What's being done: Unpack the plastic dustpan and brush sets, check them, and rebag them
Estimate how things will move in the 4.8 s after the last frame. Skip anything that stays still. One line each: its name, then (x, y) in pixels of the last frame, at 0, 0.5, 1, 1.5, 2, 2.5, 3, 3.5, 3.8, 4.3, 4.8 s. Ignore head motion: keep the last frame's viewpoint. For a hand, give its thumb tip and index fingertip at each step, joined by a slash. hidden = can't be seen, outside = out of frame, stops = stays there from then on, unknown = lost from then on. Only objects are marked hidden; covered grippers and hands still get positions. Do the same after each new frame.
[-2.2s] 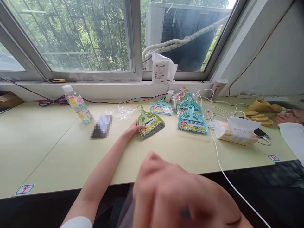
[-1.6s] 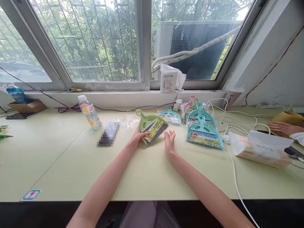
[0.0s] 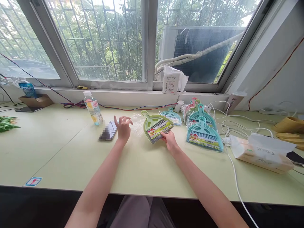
green dustpan and brush set with label: (157, 127) (155, 130) (153, 131) (156, 126) (157, 123) (157, 125) (157, 125) (158, 123) (159, 122) (159, 124) (149, 122)
clear plastic bag: (133, 120) (129, 122) (135, 117) (142, 113) (151, 116) (153, 120) (155, 122) (157, 124) (159, 125) (159, 127) (151, 124)
left hand: (127, 125)/(134, 125) (129, 127)/(131, 127) (135, 124)/(138, 123) (137, 120)/(129, 114) (147, 126)/(152, 128) (152, 130)/(156, 130) (153, 131)/(155, 129) (155, 131)/(156, 128) (154, 130)/(156, 127) (156, 133)/(156, 130) (141, 126)/(143, 124)
right hand: (161, 131)/(163, 128) (159, 134)/(161, 131) (156, 135)/(158, 131) (159, 131)/(162, 129) (160, 131)/(162, 128) (159, 131)/(162, 128) (160, 131)/(162, 128) (160, 131)/(162, 128) (161, 130)/(164, 127) (161, 131)/(163, 128) (167, 129)/(168, 119)

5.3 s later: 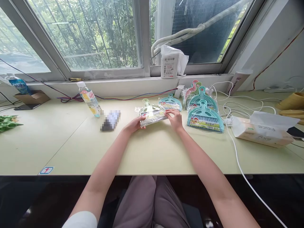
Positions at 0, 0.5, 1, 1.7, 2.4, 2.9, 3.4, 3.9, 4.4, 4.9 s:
green dustpan and brush set with label: (152, 114) (154, 114) (155, 111) (155, 111) (152, 114) (139, 108) (136, 103) (134, 102) stops
clear plastic bag: (152, 115) (154, 115) (155, 112) (155, 111) (152, 115) (139, 109) (136, 104) (135, 102) stops
left hand: (146, 118)/(148, 117) (147, 116)/(151, 116) (149, 118)/(149, 117) (147, 117)/(147, 117) (150, 122)/(155, 120) (138, 115)/(140, 113) (134, 111)/(137, 107) (133, 109)/(136, 104) (149, 108)/(153, 99) (160, 112)/(163, 112)
right hand: (165, 113)/(164, 114) (165, 116)/(166, 112) (168, 114)/(168, 112) (165, 117)/(170, 110) (163, 117)/(166, 113) (157, 120)/(157, 115) (156, 122)/(154, 119) (156, 123)/(153, 120) (164, 117)/(159, 115) (169, 118)/(164, 113)

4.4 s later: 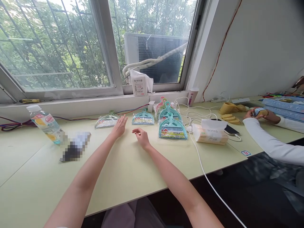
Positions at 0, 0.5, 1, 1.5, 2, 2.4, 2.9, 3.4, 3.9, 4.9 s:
teal dustpan: (143, 118) (142, 120) (126, 133) (121, 136) (118, 129) (122, 129) (128, 132) (133, 128) (130, 133) (126, 147)
teal hand brush: (143, 118) (142, 120) (126, 132) (120, 135) (118, 128) (122, 129) (128, 132) (132, 130) (128, 135) (126, 147)
colorful paper label: (143, 121) (142, 124) (123, 137) (117, 140) (118, 134) (124, 136) (130, 135) (134, 130) (133, 134) (140, 130)
clear plastic bag: (143, 118) (142, 121) (125, 134) (119, 138) (118, 135) (121, 135) (123, 135) (98, 123) (90, 126) (90, 126)
left hand: (123, 126)/(127, 117) (134, 129)/(138, 128) unknown
right hand: (137, 134)/(131, 133) (142, 134)/(137, 130) (133, 136)/(130, 139) (129, 141)/(126, 144) (129, 137)/(127, 138) (130, 136)/(133, 133) (135, 134)/(139, 130) (138, 131)/(141, 128) (136, 134)/(138, 131) (130, 138)/(132, 139)

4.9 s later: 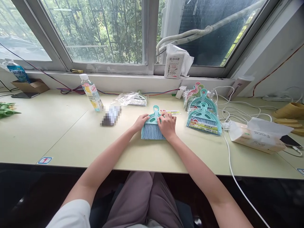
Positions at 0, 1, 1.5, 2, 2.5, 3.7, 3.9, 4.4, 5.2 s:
teal dustpan: (153, 125) (148, 125) (137, 124) (137, 123) (139, 126) (163, 130) (163, 129) (165, 130) (158, 129)
teal hand brush: (153, 126) (177, 119) (165, 129) (165, 129) (166, 133) (162, 131) (162, 131) (164, 131) (157, 129)
left hand: (150, 116)/(151, 119) (145, 116)/(146, 117) (134, 114)/(135, 114) (130, 111)/(133, 111) (135, 114)/(134, 116) (147, 123)/(151, 119) (147, 122)/(151, 119) (148, 122)/(151, 123) (147, 112)/(149, 106)
right hand: (158, 118)/(159, 120) (174, 109)/(172, 119) (166, 119)/(169, 124) (173, 111)/(173, 119) (162, 125)/(165, 126) (156, 124)/(157, 124) (156, 124)/(157, 124) (157, 125)/(158, 125) (156, 119)/(158, 121)

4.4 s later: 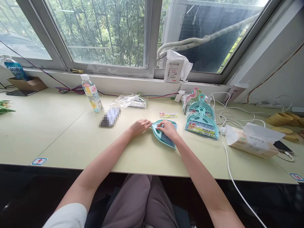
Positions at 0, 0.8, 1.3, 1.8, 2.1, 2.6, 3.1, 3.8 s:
teal dustpan: (164, 132) (157, 131) (138, 105) (138, 109) (142, 112) (149, 116) (151, 114) (154, 114)
teal hand brush: (163, 134) (156, 132) (138, 105) (138, 109) (142, 112) (149, 116) (150, 114) (153, 114)
colorful paper label: (169, 115) (169, 115) (169, 115) (157, 123) (156, 125) (171, 115) (154, 118) (160, 120)
left hand: (147, 125)/(151, 125) (148, 114)/(149, 109) (139, 111)/(137, 106) (137, 114)/(135, 110) (140, 116)/(138, 111) (148, 119)/(144, 114) (151, 117)/(148, 112) (155, 122)/(152, 114)
right hand: (157, 128)/(158, 128) (156, 122)/(158, 124) (168, 116)/(167, 111) (157, 125)/(156, 118) (156, 127)/(155, 124) (175, 111)/(173, 112) (152, 122)/(153, 114) (158, 118)/(159, 115)

